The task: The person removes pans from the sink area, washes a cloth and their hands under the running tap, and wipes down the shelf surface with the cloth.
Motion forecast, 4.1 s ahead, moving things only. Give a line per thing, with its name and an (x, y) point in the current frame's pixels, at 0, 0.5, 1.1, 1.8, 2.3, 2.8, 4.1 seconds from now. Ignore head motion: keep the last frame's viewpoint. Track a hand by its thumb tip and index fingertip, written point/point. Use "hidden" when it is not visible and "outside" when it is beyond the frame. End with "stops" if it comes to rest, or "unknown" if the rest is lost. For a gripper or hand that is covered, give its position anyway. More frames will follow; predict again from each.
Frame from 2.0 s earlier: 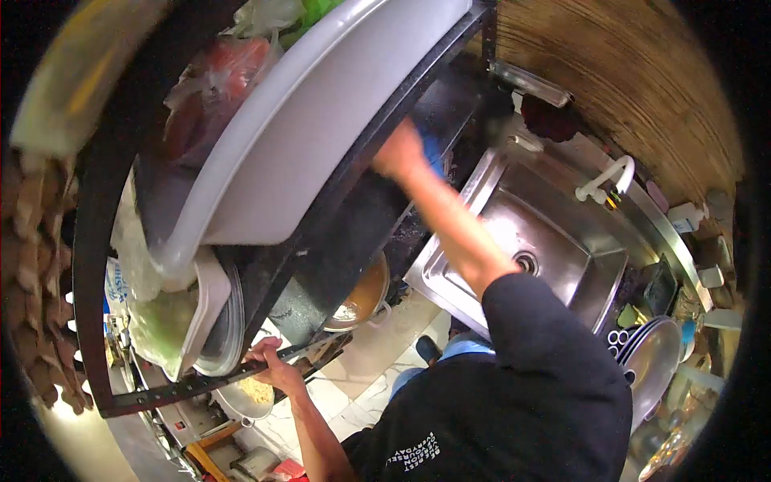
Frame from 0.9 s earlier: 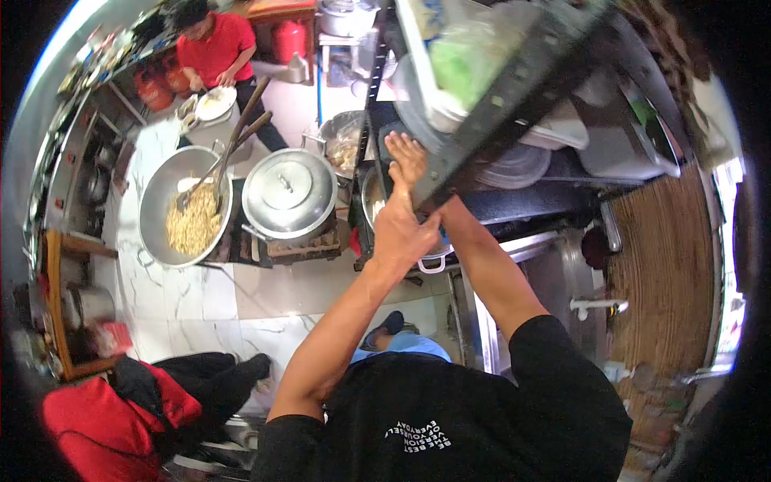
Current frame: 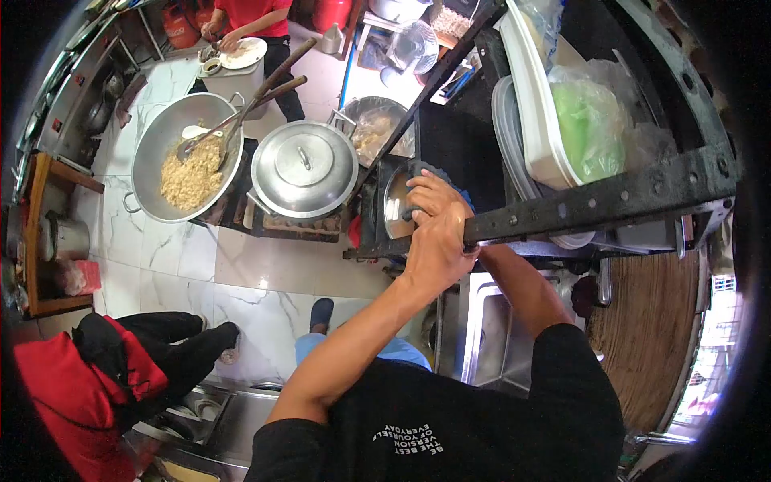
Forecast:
blue and grey cloth: (431, 183) hidden hidden hidden (566, 250) (515, 225) (552, 246)
left hand: (475, 240)/(461, 220) (470, 241)/(460, 223) (473, 237)/(463, 221) (474, 239)/(461, 221) (475, 234)/(465, 222) (467, 227)/(464, 224) (469, 233)/(468, 232)

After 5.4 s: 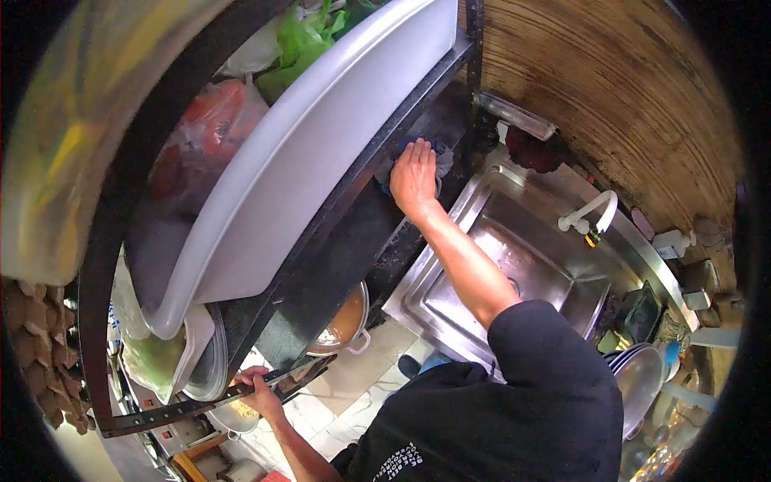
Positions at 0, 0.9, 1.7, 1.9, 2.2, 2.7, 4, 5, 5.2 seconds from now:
blue and grey cloth: (419, 164) hidden (309, 304) (358, 226) (308, 311) (327, 368) (455, 366) (542, 266) (557, 272)
left hand: (257, 374)/(250, 382) (258, 374)/(250, 381) (262, 375)/(254, 383) (265, 376)/(256, 382) (267, 380)/(262, 380) (269, 412)/(253, 406) (443, 346)/(453, 335) (547, 259)/(537, 257) (570, 251)/(556, 249)
right hand: (404, 157)/(418, 139) (360, 105)/(363, 84) (307, 302)/(295, 284) (348, 215)/(349, 195) (280, 321)/(280, 310) (334, 344)/(317, 342) (554, 284)/(552, 277) (579, 229)/(581, 220) (579, 234)/(583, 229)

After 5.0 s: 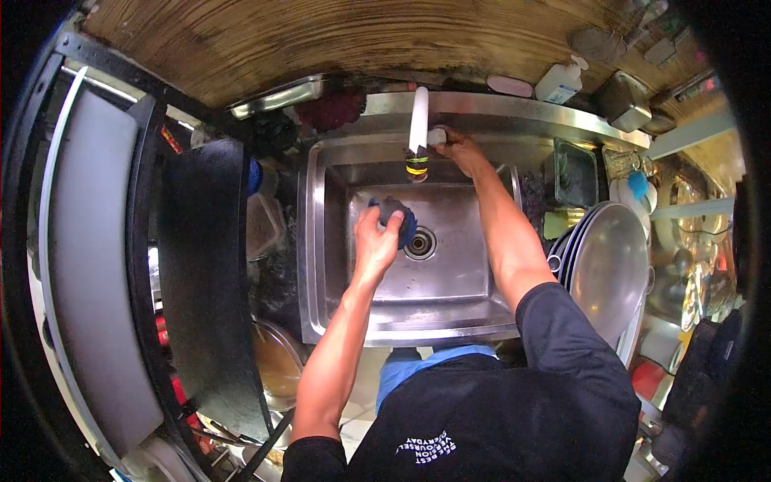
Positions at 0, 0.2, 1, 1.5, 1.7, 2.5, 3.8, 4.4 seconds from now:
blue and grey cloth: (399, 221) (421, 214) (425, 193) hidden hidden hidden hidden (394, 193)
left hand: (397, 212)/(389, 214) (420, 184)/(406, 191) (440, 193)/(424, 182) (397, 169)/(409, 171) (438, 169)/(433, 165) (428, 175)/(419, 176) (406, 187)/(395, 185) (382, 202)/(370, 207)
right hand: (434, 143)/(433, 132) (440, 147)/(443, 138) (434, 167)/(422, 173) (395, 181)/(412, 166) (425, 189)/(411, 183) (396, 204)/(402, 183) (406, 173)/(387, 169) (397, 180)/(401, 174)

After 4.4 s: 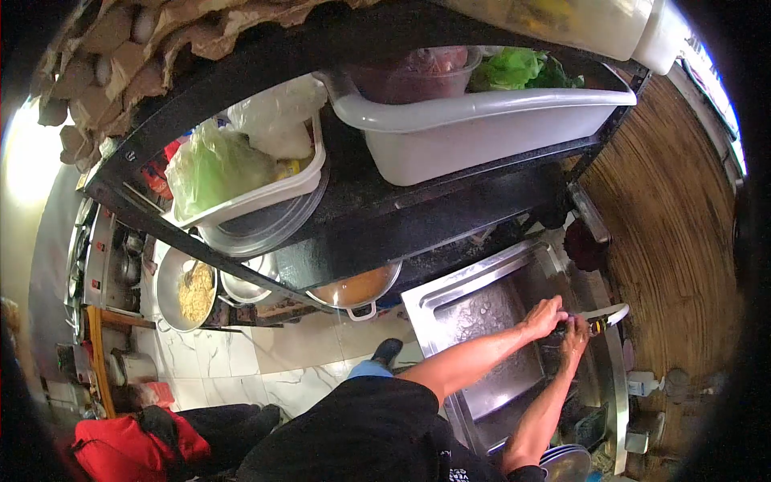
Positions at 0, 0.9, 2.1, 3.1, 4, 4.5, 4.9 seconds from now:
blue and grey cloth: (566, 321) (560, 316) (572, 323) (543, 317) (530, 321) hidden hidden
left hand: (565, 317)/(555, 310) (557, 300)/(553, 310) (569, 334)/(571, 331) (558, 325)/(548, 323) (546, 321)/(536, 313) (523, 347)/(554, 338) (528, 339)/(536, 329)
right hand: (572, 318)/(572, 319) (574, 305)/(568, 307) (584, 320)/(592, 318) (593, 322)/(586, 322) (533, 334)/(518, 318) (531, 342)/(531, 328) (511, 348)/(516, 333)

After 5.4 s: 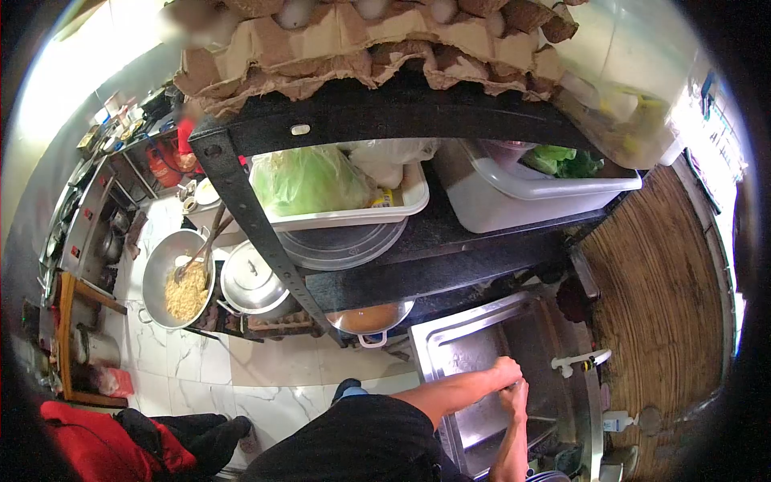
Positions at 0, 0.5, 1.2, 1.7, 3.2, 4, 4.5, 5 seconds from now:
blue and grey cloth: hidden (521, 376) (515, 371) (511, 367) (422, 271) (416, 261) (400, 269) (387, 276)
left hand: (506, 383)/(508, 380) (517, 381)/(518, 381) (514, 376)/(539, 362) (497, 372)/(502, 364) (409, 255)/(409, 240) (370, 231)/(362, 211) (377, 240)/(375, 223) (331, 337)/(330, 330)
right hand: (501, 385)/(505, 382) (512, 382)/(524, 364) (515, 379)/(522, 353) (500, 374)/(516, 355) (428, 256)/(428, 256) (459, 222)/(451, 213) (450, 222)/(454, 203) (392, 262)/(400, 239)

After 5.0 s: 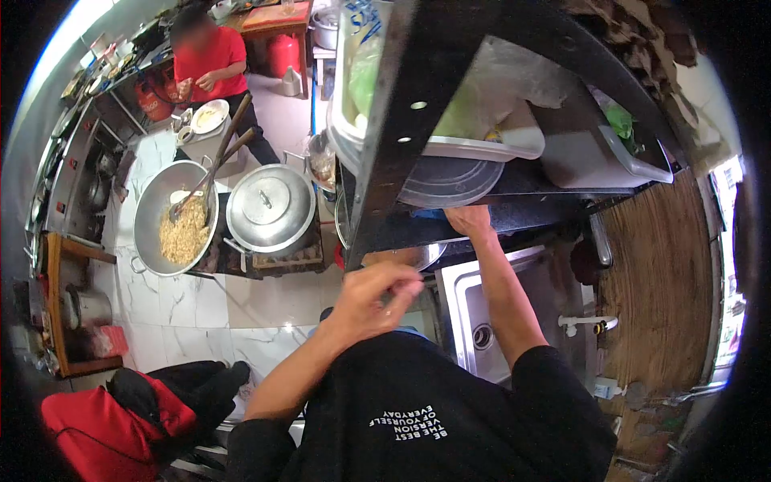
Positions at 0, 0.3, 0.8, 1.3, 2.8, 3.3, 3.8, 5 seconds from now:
blue and grey cloth: (431, 214) (387, 222) (524, 213) (359, 165) (362, 136) (447, 177) (519, 220) (562, 182)
left hand: (409, 286)/(408, 279) (372, 236)/(339, 209) (388, 226)/(360, 211) (387, 228)/(364, 218) (387, 233)/(362, 222) (387, 235)/(368, 216) (383, 225)/(369, 216) (365, 223)/(357, 228)
right hand: (439, 200)/(448, 177) (380, 243)/(376, 219) (518, 209)/(525, 197) (353, 167)/(354, 140) (372, 133)/(369, 113) (415, 179)/(419, 155) (502, 214)/(519, 201) (546, 154)/(560, 154)

